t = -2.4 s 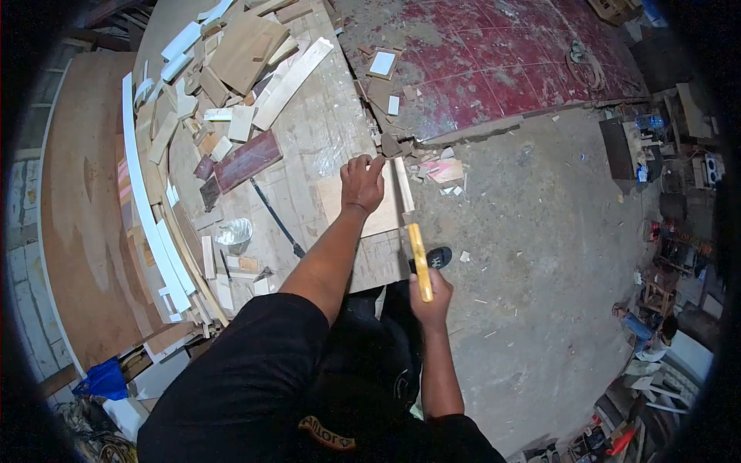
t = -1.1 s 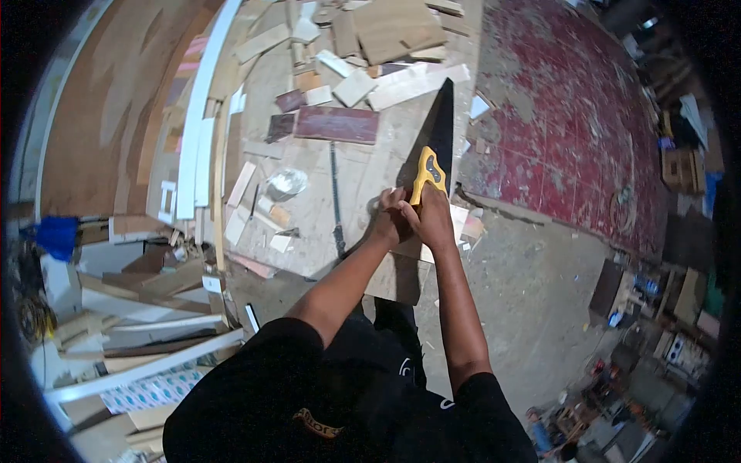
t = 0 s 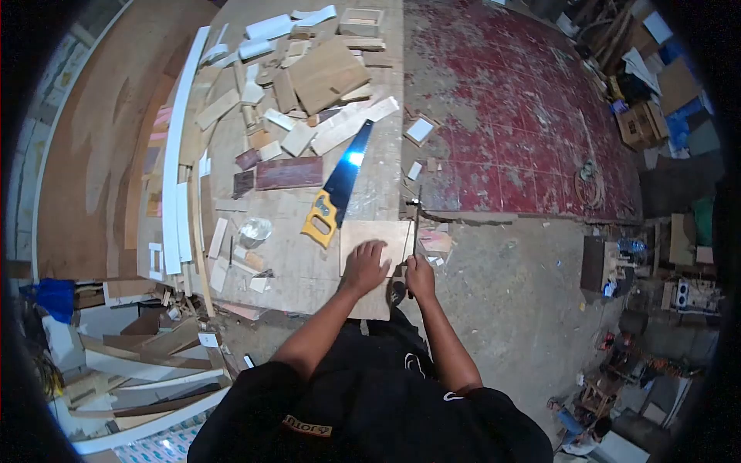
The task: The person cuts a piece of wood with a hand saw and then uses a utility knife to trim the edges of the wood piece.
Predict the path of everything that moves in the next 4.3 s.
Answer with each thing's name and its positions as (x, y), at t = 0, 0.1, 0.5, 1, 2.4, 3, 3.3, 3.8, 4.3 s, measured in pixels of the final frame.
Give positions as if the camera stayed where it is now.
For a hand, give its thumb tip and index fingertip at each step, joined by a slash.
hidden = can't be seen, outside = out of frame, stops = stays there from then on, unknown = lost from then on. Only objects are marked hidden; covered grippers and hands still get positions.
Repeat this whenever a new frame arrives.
thin saw knife with black handle: (416, 234) (418, 231) (411, 248) (405, 244) (396, 259) (398, 258) (399, 250) (398, 244) (400, 232)
left hand: (389, 261)/(384, 244) (395, 245)/(392, 227) (398, 237)/(397, 221) (397, 237)/(400, 224) (396, 236)/(399, 222) (396, 236)/(400, 223) (396, 236)/(400, 222) (396, 234)/(399, 214) (396, 234)/(400, 212)
right hand: (408, 257)/(407, 262) (411, 257)/(412, 260) (404, 264)/(414, 260) (405, 262)/(414, 248) (398, 281)/(400, 286) (401, 282)/(403, 287) (401, 272)/(403, 276) (397, 266)/(400, 270) (401, 244)/(401, 250)

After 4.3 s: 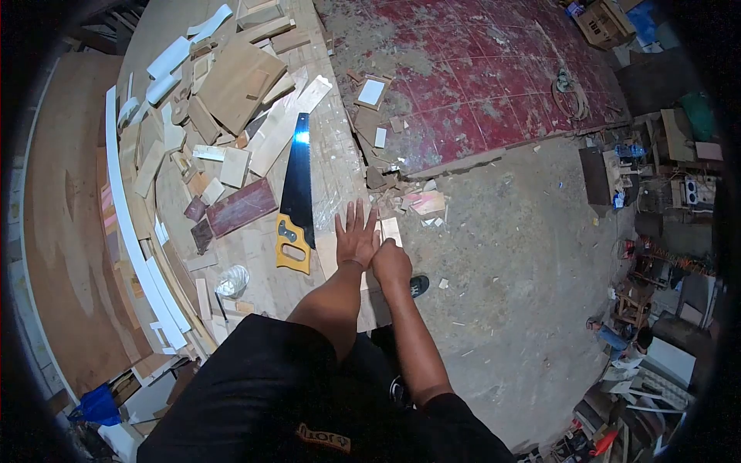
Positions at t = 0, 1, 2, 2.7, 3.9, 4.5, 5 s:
hand saw with yellow handle: (295, 197) (295, 197) (302, 196) (261, 209) (388, 274) (392, 291) (399, 307)
thin saw knife with black handle: (381, 229) (383, 253) (321, 163) stops
right hand: (384, 247)/(387, 251) (389, 279)/(393, 280) (294, 271)/(290, 269) (254, 298)/(261, 251) (390, 325)/(396, 328) (396, 338)/(403, 344) (404, 355)/(411, 361)

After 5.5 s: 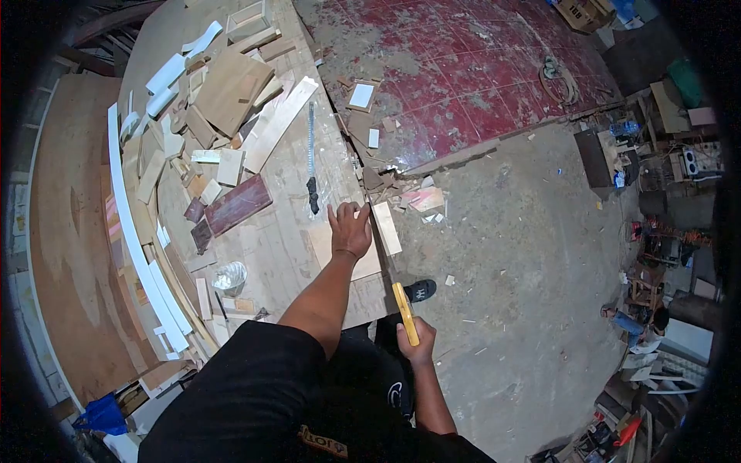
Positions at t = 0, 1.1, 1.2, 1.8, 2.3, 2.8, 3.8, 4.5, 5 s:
hand saw with yellow handle: (394, 278) (390, 262) (392, 266) (392, 268) (401, 281) (396, 286) (396, 281) (395, 271) (396, 264)
right hand: (398, 324)/(406, 328) (395, 314)/(404, 318) (398, 317)/(407, 322) (398, 320)/(409, 327) (410, 333)/(419, 339) (397, 349)/(413, 349) (400, 336)/(412, 337) (399, 320)/(409, 327) (403, 315)/(413, 325)

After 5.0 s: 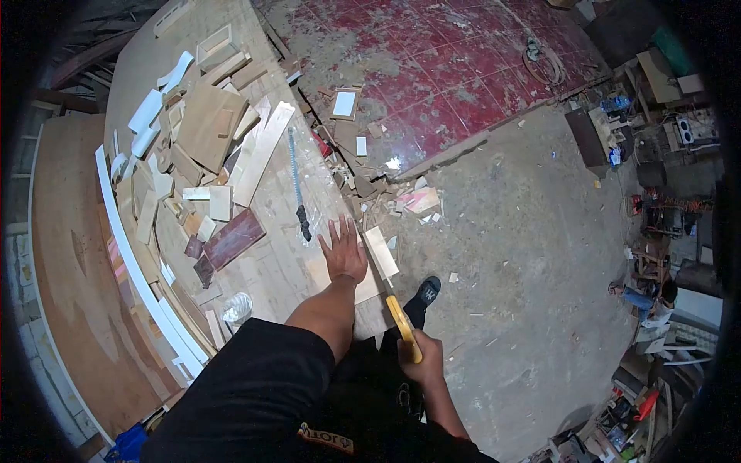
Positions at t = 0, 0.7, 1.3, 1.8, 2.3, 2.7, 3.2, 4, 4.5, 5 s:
hand saw with yellow handle: (388, 289) (372, 264) (371, 268) (378, 276) (372, 263) (370, 262) (370, 256) (372, 265) (371, 264) (367, 259)
right hand: (398, 338)/(409, 346) (383, 309)/(389, 315) (381, 317)/(391, 322) (388, 324)/(393, 324) (382, 309)/(388, 313) (378, 308)/(385, 312) (373, 298)/(381, 301) (380, 309)/(387, 310) (378, 307)/(390, 312) (374, 300)/(384, 305)

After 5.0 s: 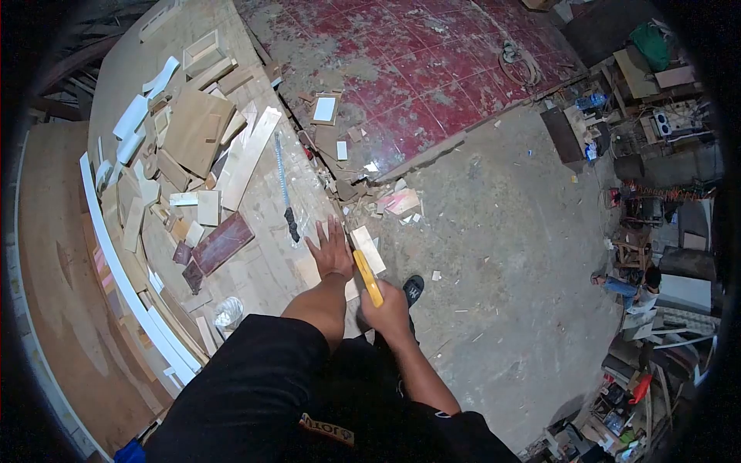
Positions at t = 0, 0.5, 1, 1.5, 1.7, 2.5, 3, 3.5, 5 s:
hand saw with yellow handle: (358, 255) (357, 250) (358, 255) (361, 262) (361, 261) (369, 271) (367, 267) (366, 259) (360, 253)
right hand: (366, 293)/(376, 298) (363, 283)/(368, 285) (368, 294)/(374, 296) (372, 303)/(378, 305) (372, 301)/(378, 302) (376, 313)/(383, 313) (377, 309)/(385, 314) (372, 297)/(380, 300) (364, 290)/(372, 292)

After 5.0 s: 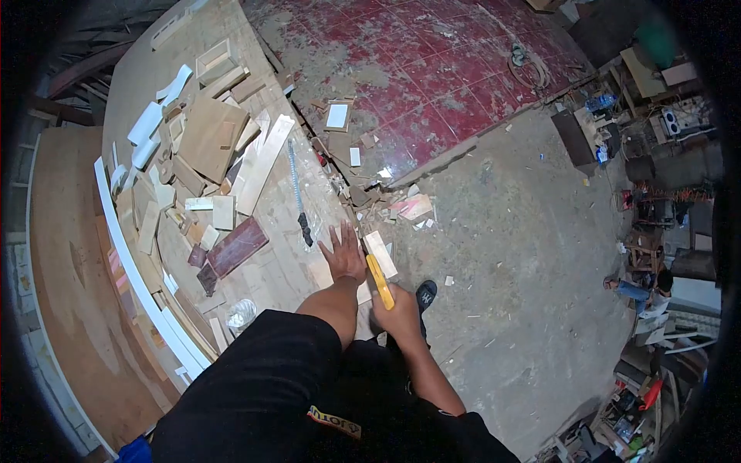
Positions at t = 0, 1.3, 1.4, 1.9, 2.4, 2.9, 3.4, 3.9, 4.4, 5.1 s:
hand saw with yellow handle: (370, 257) (373, 262) (377, 272) (378, 270) (372, 261) (373, 257) (375, 261) (377, 270) (373, 268) (379, 281)
right hand: (375, 292)/(383, 295) (378, 299)/(384, 300) (384, 312)/(392, 316) (385, 307)/(392, 312) (377, 296)/(385, 299) (381, 292)/(388, 294) (381, 299)/(388, 300) (385, 306)/(391, 309) (378, 303)/(387, 306) (381, 318)/(390, 318)

